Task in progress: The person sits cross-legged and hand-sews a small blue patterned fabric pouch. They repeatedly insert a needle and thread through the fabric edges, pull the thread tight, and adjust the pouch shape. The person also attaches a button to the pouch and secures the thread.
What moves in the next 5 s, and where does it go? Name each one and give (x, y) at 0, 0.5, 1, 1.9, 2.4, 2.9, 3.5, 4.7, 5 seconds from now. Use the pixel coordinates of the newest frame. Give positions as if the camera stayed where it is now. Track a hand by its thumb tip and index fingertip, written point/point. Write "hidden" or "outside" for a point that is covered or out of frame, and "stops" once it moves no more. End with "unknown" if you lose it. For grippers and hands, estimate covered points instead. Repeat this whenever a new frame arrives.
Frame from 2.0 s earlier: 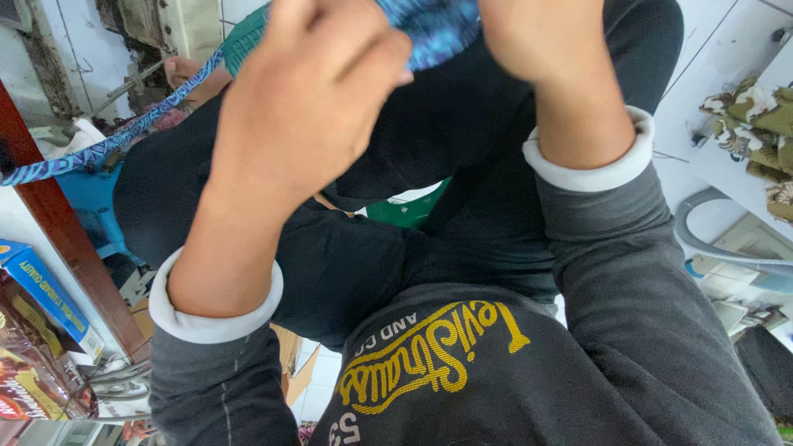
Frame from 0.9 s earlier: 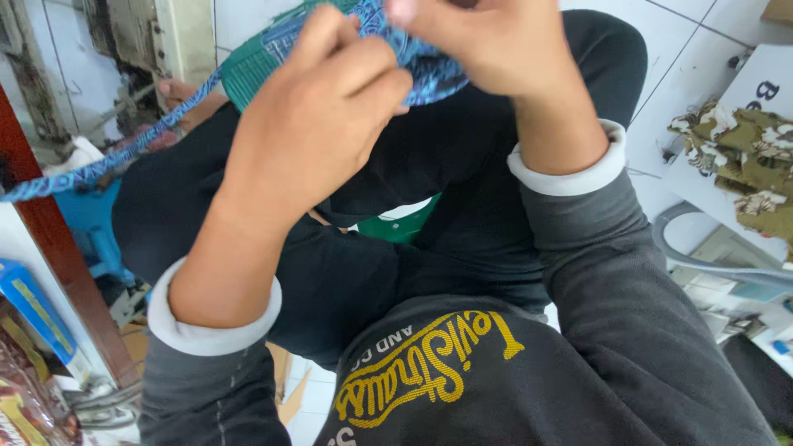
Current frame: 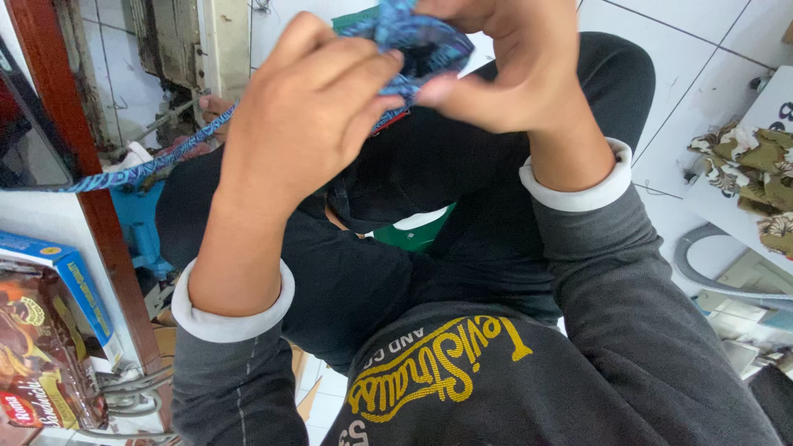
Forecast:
blue patterned pouch with button and attached strap: (419, 56) (397, 60) (433, 74) (448, 99) (437, 72) (430, 62) (389, 83) (434, 70) (399, 100)
left hand: (388, 109)/(389, 67) (390, 101)/(383, 37) (419, 124)/(407, 106) (415, 135)/(419, 133) (410, 125)/(399, 109) (404, 126)/(392, 113) (394, 102)/(357, 61) (404, 119)/(402, 95) (383, 108)/(399, 50)
right hand: (421, 90)/(431, 24) (395, 141)/(394, 69) (424, 27)/outside (452, 51)/(445, 44) unknown

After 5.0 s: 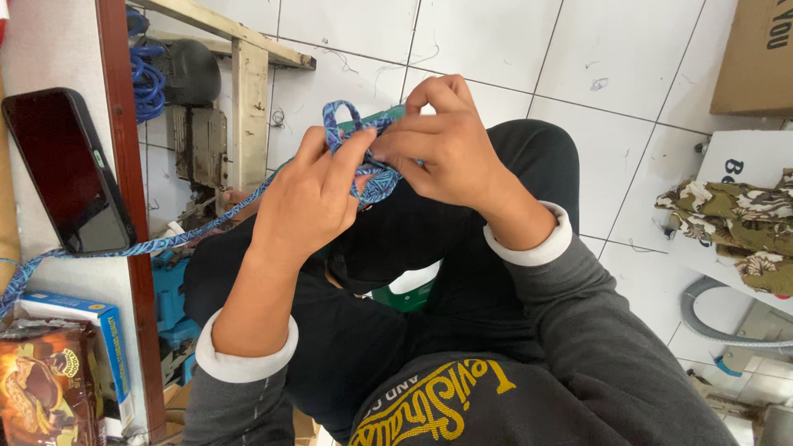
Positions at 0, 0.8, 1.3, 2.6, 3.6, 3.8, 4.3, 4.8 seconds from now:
blue patterned pouch with button and attached strap: (372, 171) (394, 214) (439, 249) (448, 296) (436, 285) (408, 270) (342, 268) (332, 255)
left hand: (362, 178)/(368, 138) (406, 209)/(371, 163) (439, 231)/(425, 213) (456, 315)/(445, 266) (428, 298)/(428, 280) (407, 289)/(394, 281) (340, 277)/(336, 259) (341, 270)/(331, 261)
right hand: (386, 158)/(385, 150) (386, 204)/(399, 181) (426, 253)/(442, 200) (462, 333)/(454, 305) (449, 268)/(458, 282) (429, 285)/(443, 274) (371, 263)/(341, 267) (352, 266)/(342, 266)

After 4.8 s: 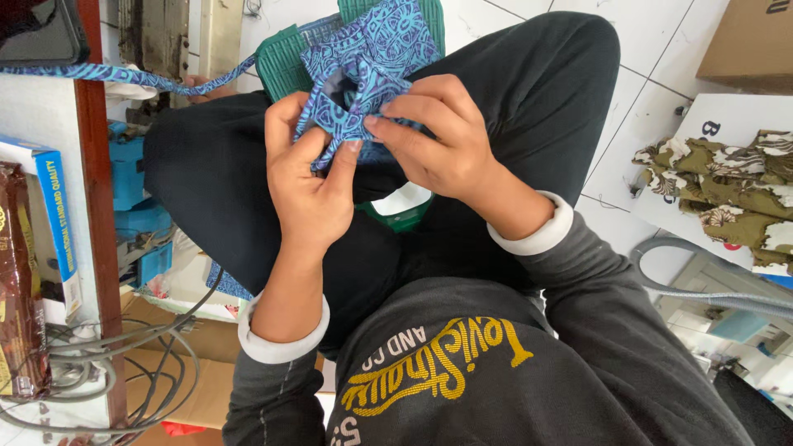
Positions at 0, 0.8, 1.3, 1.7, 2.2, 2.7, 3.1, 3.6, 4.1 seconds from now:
blue patterned pouch with button and attached strap: (353, 114) (347, 99) (357, 100) (353, 95) (383, 100) (367, 76) (375, 59) (373, 68) (351, 72)
left hand: (359, 141)/(348, 127) (358, 131)/(348, 120) (371, 132)/(359, 123) (366, 134)/(353, 120) (353, 126)/(358, 130) (347, 130)/(356, 121) (337, 115)/(355, 132) (348, 120)/(351, 103) (340, 134)/(337, 110)
right hand: (376, 132)/(372, 121) (378, 126)/(381, 119) (382, 122)/(385, 113) (371, 144)/(377, 123) (368, 134)/(371, 122) (358, 119)/(367, 99) (356, 111)/(368, 105) (352, 118)/(376, 106) (344, 120)/(362, 112)

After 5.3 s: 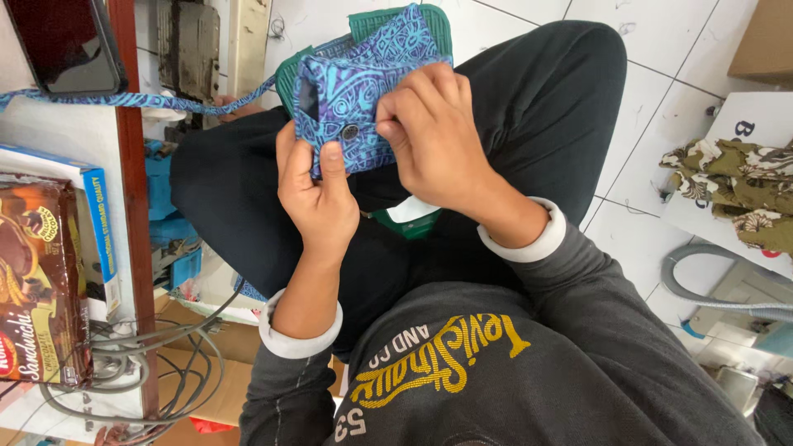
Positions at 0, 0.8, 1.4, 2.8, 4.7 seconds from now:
blue patterned pouch with button and attached strap: (359, 109) (372, 148) (369, 141) (368, 159) hidden
left hand: (335, 139)/(331, 120) (304, 130)/(324, 109) (360, 140)/(322, 111) (335, 132)/(317, 132) (350, 115)/(347, 105)
right hand: (376, 123)/(384, 119) (373, 168)/(385, 88) (381, 167)/(376, 88) (381, 127)/(369, 136) unknown

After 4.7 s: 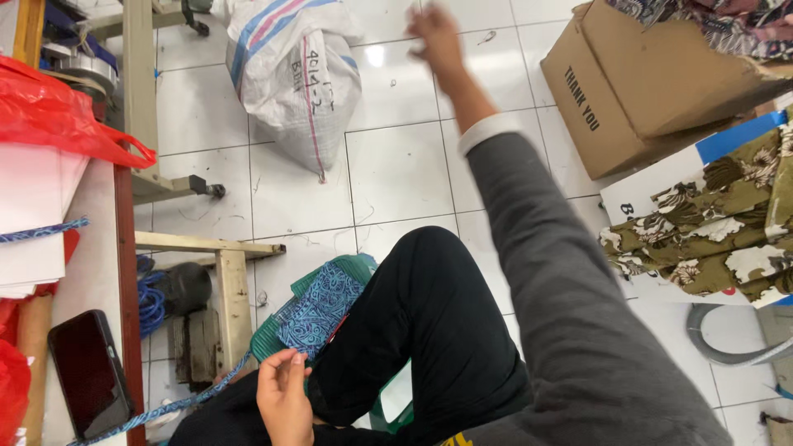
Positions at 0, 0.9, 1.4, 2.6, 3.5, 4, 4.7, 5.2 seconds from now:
blue patterned pouch with gray lining: outside outside outside hidden outside (341, 399) (346, 378) outside
red thread snips: (337, 330) (337, 330) (337, 330) hidden (316, 321) (318, 301) stops
left hand: (298, 355)/(295, 349) (384, 405)/(370, 396) (443, 426)/(431, 412) outside outside (304, 401)/(288, 392) outside outside
right hand: outside (299, 238)/(302, 222) (316, 341)/(270, 318) (336, 342)/(307, 328) (295, 348)/(293, 343) (308, 393)/(285, 373) (305, 374)/(298, 370) outside

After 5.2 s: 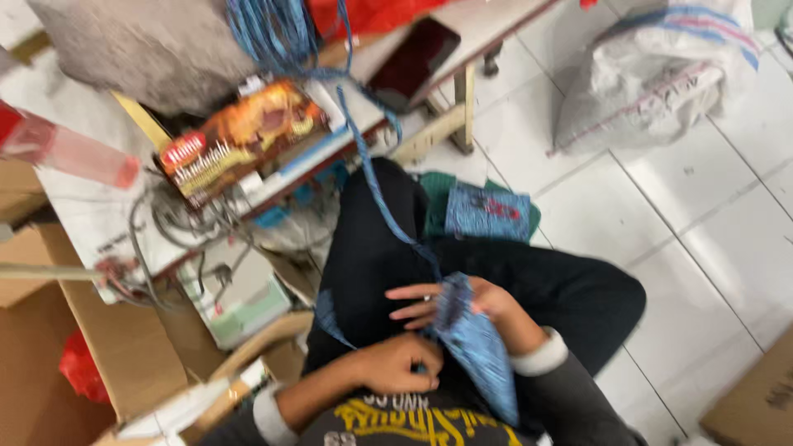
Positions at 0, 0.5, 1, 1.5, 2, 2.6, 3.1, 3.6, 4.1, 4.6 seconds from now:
blue patterned pouch with gray lining: (476, 347) (439, 298) (482, 278) (463, 255) (481, 270) (486, 262) (485, 270) (485, 228) (477, 232) (484, 222)
blue patterned fabric strap: (399, 235) (394, 296) (422, 269) (431, 270) (450, 269) (461, 256) (465, 252) (465, 265) (481, 271) (479, 275)
left hand: (435, 395)/(420, 391) (363, 218)/(348, 197) (459, 177)/(469, 170) (490, 194)/(492, 217) (510, 221)/(509, 230) (505, 215)/(506, 208) (506, 217)/(507, 217) (509, 212)/(504, 197) (502, 228)/(520, 213) (509, 234)/(522, 196)
right hand: (476, 305)/(409, 300) (455, 271)/(417, 251) (499, 260)/(493, 221) (509, 226)/(512, 204) (514, 210)/(509, 211) (515, 214)/(520, 213) (525, 218)/(518, 214) (531, 215)/(529, 213) (522, 245)/(526, 235) (514, 233)/(523, 217)

